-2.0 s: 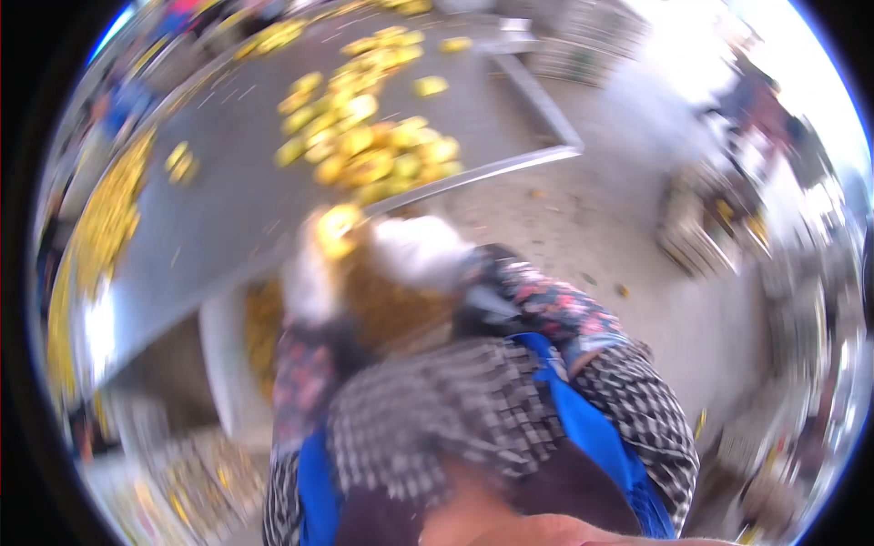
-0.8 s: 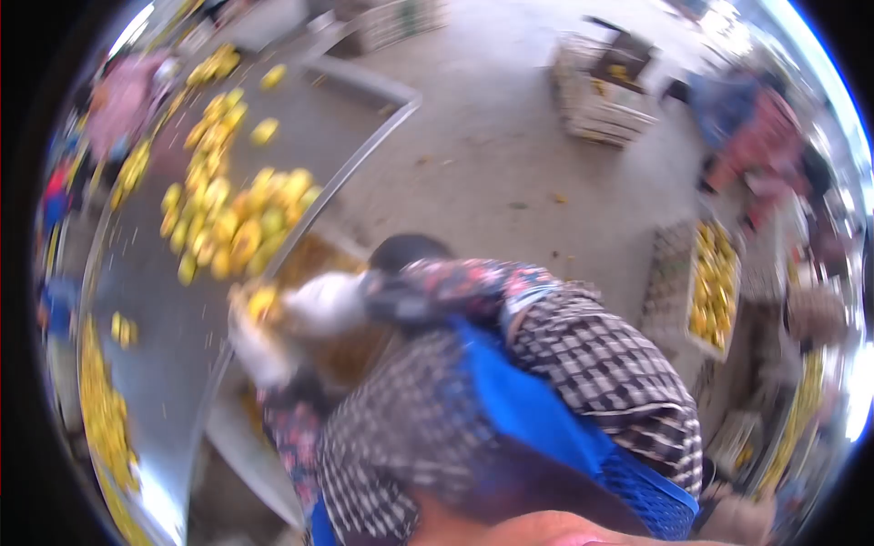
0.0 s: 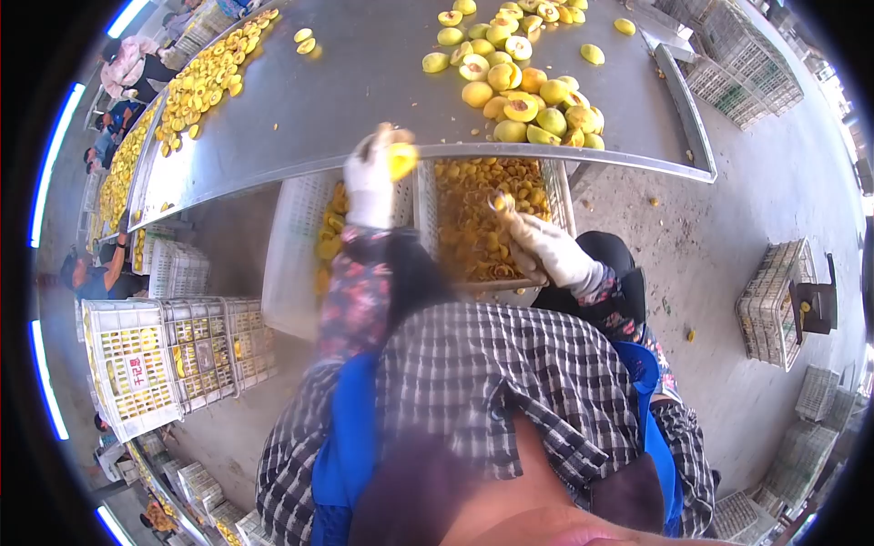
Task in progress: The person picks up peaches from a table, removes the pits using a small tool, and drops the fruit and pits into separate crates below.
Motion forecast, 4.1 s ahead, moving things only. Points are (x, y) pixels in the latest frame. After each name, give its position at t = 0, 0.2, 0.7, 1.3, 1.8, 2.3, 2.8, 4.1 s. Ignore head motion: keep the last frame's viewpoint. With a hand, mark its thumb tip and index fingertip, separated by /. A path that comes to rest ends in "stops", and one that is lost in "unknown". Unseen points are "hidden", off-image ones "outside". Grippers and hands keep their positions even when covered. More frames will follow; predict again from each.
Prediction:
small metal pitting tool: (501, 206) (513, 225) (515, 194) (518, 143) (504, 164) (505, 171) (505, 185) (507, 217)
orange-yellow peach half: (520, 108) (520, 108) (529, 107) (487, 128) (491, 146) (498, 150) (504, 157) hidden
yellow peach half: (477, 94) (477, 94) (477, 94) (477, 94) (477, 94) (477, 94) (477, 94) (454, 96)
left hand: (387, 129)/(402, 135) (354, 138)/(348, 134) (538, 116)/(520, 91) (457, 95)/(494, 97) (470, 116)/(491, 115) (484, 108)/(502, 126) (490, 115)/(506, 131) (441, 78)/(460, 77)
right hand: (517, 230)/(508, 242) (517, 247)/(513, 231) (510, 261)/(503, 246) (522, 178)/(534, 150) (511, 190)/(518, 171) (510, 193)/(497, 181) (517, 191)/(498, 201) (512, 236)/(511, 215)

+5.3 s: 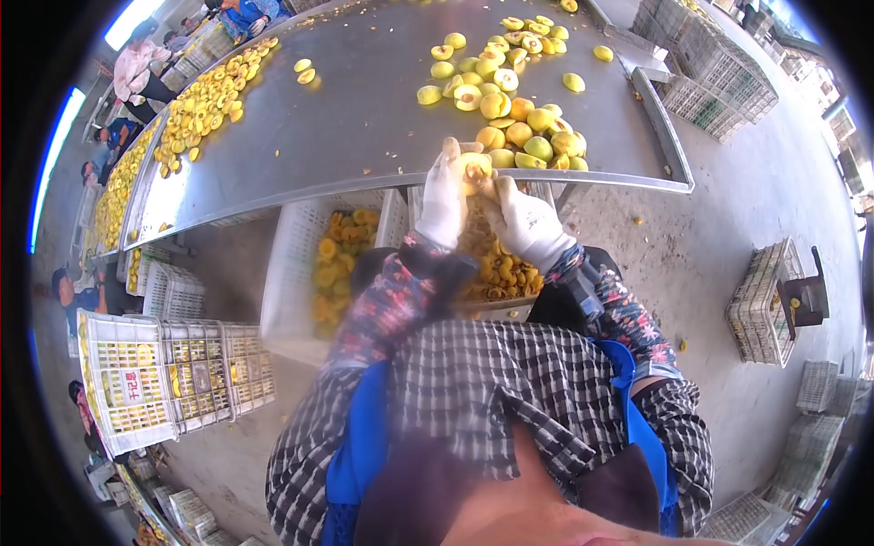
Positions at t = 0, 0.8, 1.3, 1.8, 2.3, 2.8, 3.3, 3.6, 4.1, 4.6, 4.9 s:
small metal pitting tool: (485, 184) hidden hidden (503, 193) (501, 191) (497, 198) (501, 198) (500, 202) (495, 201) (490, 214) (493, 211)
yellow peach half: (474, 167) (486, 173) (490, 174) (494, 178) (481, 181) (485, 182) (488, 189) (490, 187) (486, 179) (493, 197) (483, 187)
left hand: (448, 144)/(476, 150) (473, 153)/(488, 162) (471, 154)/(489, 155) (475, 161)/(495, 161) (461, 155)/(480, 158) (464, 161)/(481, 160) (474, 152)/(498, 165) (472, 158)/(491, 171) (459, 160)/(483, 164) (494, 164)/(503, 182) (465, 145)/(477, 162)
right hand: (490, 212)/(497, 184) (499, 219)/(507, 199) (500, 216)/(508, 190) (506, 220)/(512, 194) (503, 217)/(510, 203) (498, 219)/(501, 197) (507, 225)/(513, 202) (506, 229)/(507, 203) (498, 225)/(509, 208) (496, 233)/(495, 223) (506, 231)/(483, 228)

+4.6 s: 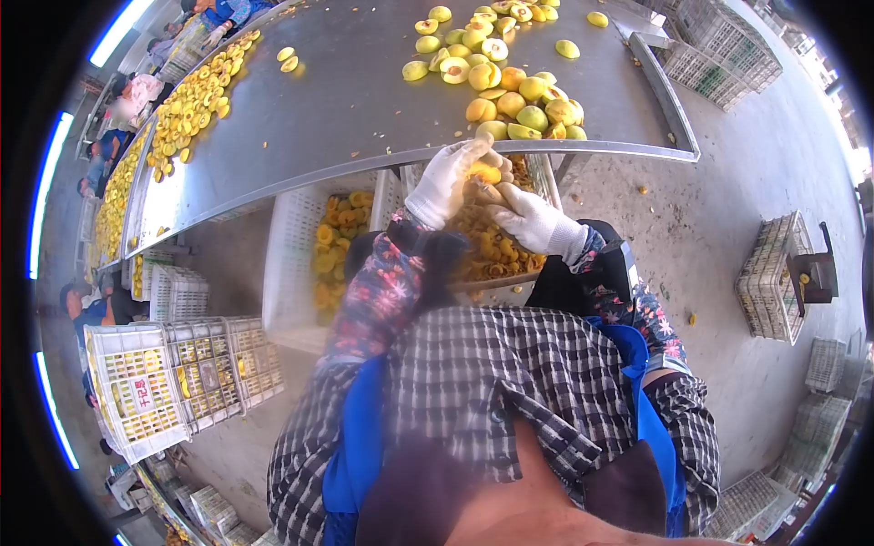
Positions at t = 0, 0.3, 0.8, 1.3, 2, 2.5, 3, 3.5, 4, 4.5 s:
small metal pitting tool: (482, 190) (482, 187) (485, 209) (498, 207) (467, 173) (470, 183) (478, 190) (480, 179) (483, 168) (485, 157)
orange-yellow peach half: (481, 111) (481, 111) (481, 111) (480, 105) (452, 153) (455, 168) (474, 173) hidden hidden hidden
yellow-green peach half: (492, 130) (492, 130) (492, 130) (492, 130) (492, 130) (492, 130) (492, 130) (492, 130) (500, 119) (461, 143)
left hand: (480, 137)/(493, 155) (449, 119)/(463, 136) (395, 124)/(382, 114) (485, 102)/(470, 101) (416, 125)/(459, 130) (421, 132)/(464, 148) (452, 126)/(482, 155) (387, 139)/(371, 126) (507, 133)/(499, 116) (436, 114)/(471, 114)
right hand: (489, 210)/(488, 199) (497, 208)/(473, 206) (497, 221)/(497, 217) (498, 218)/(491, 207) (471, 194)/(481, 178) (483, 207)/(484, 182) (497, 196)/(487, 220) (507, 240)/(514, 226) (504, 236)/(509, 222) (491, 183)/(498, 157)

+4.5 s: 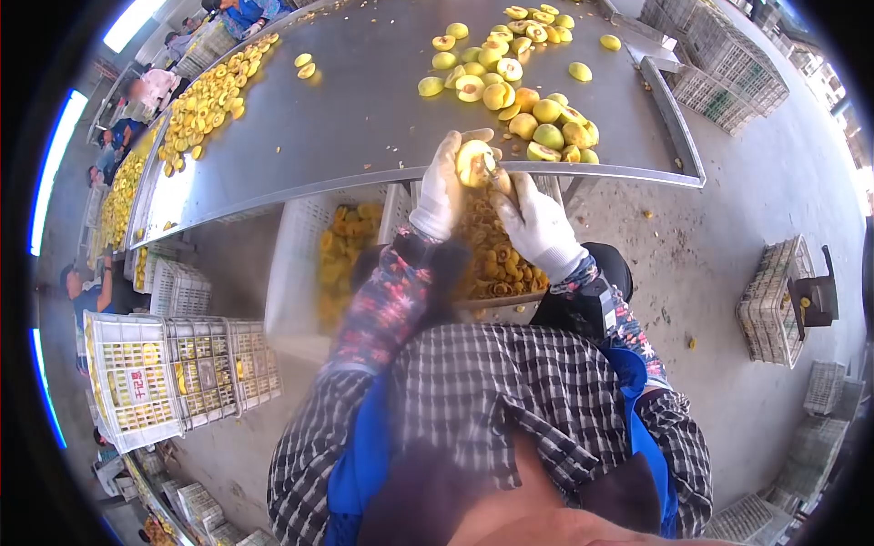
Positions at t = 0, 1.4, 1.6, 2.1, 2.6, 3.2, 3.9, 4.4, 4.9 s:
small metal pitting tool: (497, 177) (493, 200) (493, 223) (503, 243) (504, 224) (506, 197) (504, 193) (479, 191) (484, 196)
yellow-green peach half: (474, 162) (495, 188) (481, 186) hidden hidden hidden hidden hidden hidden
yellow-green peach half: (542, 152) (542, 152) (542, 152) (542, 152) (534, 141) (443, 158) (448, 175) (466, 180) (470, 176)
left hand: (452, 133)/(486, 134) (473, 146)/(495, 163) (452, 151)/(474, 163) (396, 152)/(387, 143) (547, 144)/(522, 121) (410, 133)/(440, 132) (421, 149)/(442, 148) (439, 156)/(462, 155) (447, 157)/(467, 157)
right hand: (501, 204)/(510, 178) (499, 228)/(490, 228) (491, 250)/(496, 231) (512, 263)/(517, 250) (514, 262)/(513, 246) (516, 227)/(520, 187) (506, 206)/(507, 206) (483, 217)/(493, 201) (488, 218)/(498, 203)

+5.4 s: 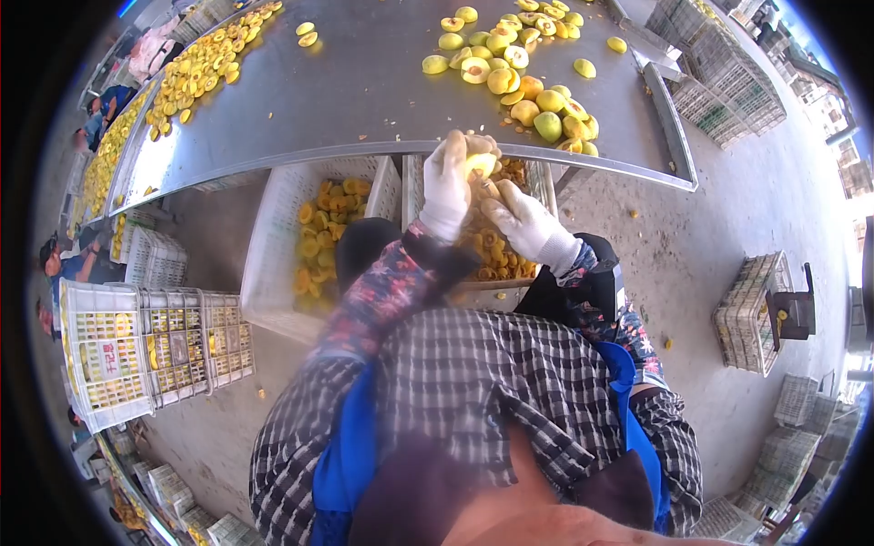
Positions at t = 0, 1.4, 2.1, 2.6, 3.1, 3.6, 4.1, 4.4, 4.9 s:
small metal pitting tool: (485, 186) hidden (515, 150) (506, 157) (507, 157) (497, 174) (497, 197) (492, 191) (488, 229)
green peach half: (548, 126) (561, 121) (493, 133) (492, 139) (493, 141) (484, 145) (494, 171) (490, 170) hidden
left hand: (463, 137)/(486, 149) (549, 141)/(573, 111) (475, 97)/(509, 110) (471, 112)/(505, 115) (470, 123)/(497, 116) (476, 137)/(492, 128) (492, 138)/(504, 161) (485, 127)/(497, 147) (389, 126)/(376, 113)
right hand: (491, 208)/(494, 192) (501, 257)/(501, 233) (518, 177)/(527, 159) (505, 179)/(516, 161) (505, 181)/(518, 160) (500, 191)/(504, 178) (497, 217)/(503, 202) (507, 198)/(493, 217) (500, 256)/(503, 238)

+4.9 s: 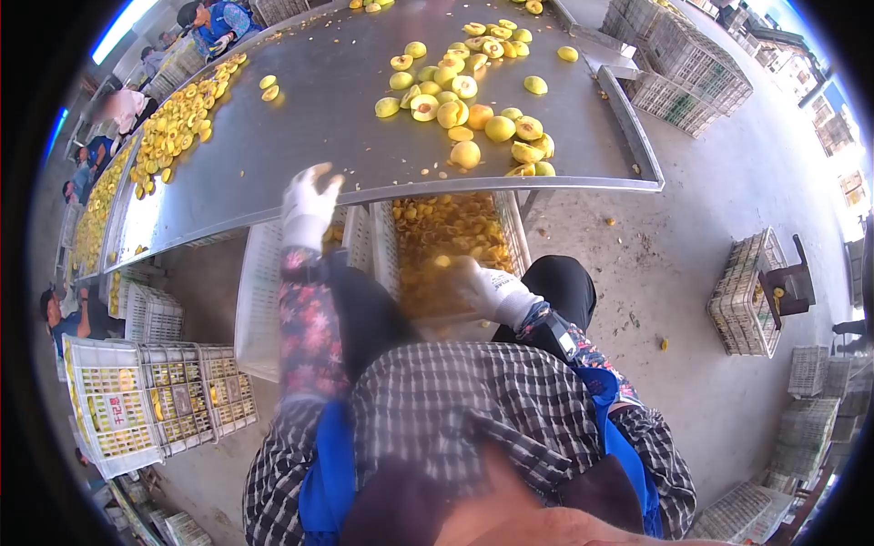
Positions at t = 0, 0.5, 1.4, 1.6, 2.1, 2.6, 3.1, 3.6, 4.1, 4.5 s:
small metal pitting tool: (449, 265) (452, 271) (435, 200) (435, 208) (427, 227) (430, 239) (447, 250) hidden hidden hidden
orange-yellow peach half: (464, 154) (469, 147) (419, 190) (418, 197) (417, 214) (426, 222) hidden hidden hidden hidden
small yellow peach piece: (460, 134) (460, 134) (460, 134) (460, 134) (460, 134) (460, 134) (460, 134) (458, 127) (303, 160) hidden
left hand: (343, 179)/(331, 167) (476, 154)/(472, 137) (399, 175)/(421, 166) (400, 183)/(421, 175) (402, 175)/(425, 189) (426, 183)/(440, 201) (324, 199)/(320, 201) (464, 144)/(470, 129) (316, 165)/(310, 154) (400, 131)/(388, 107)
right hand: (464, 289)/(466, 271) (470, 295)/(461, 267) (439, 228)/(447, 207) (442, 236)/(451, 218) (433, 248)/(428, 242) (437, 250)/(426, 252) (458, 264)/(454, 268) (457, 289)/(458, 271) (458, 289)/(459, 276) (457, 309)/(450, 293)

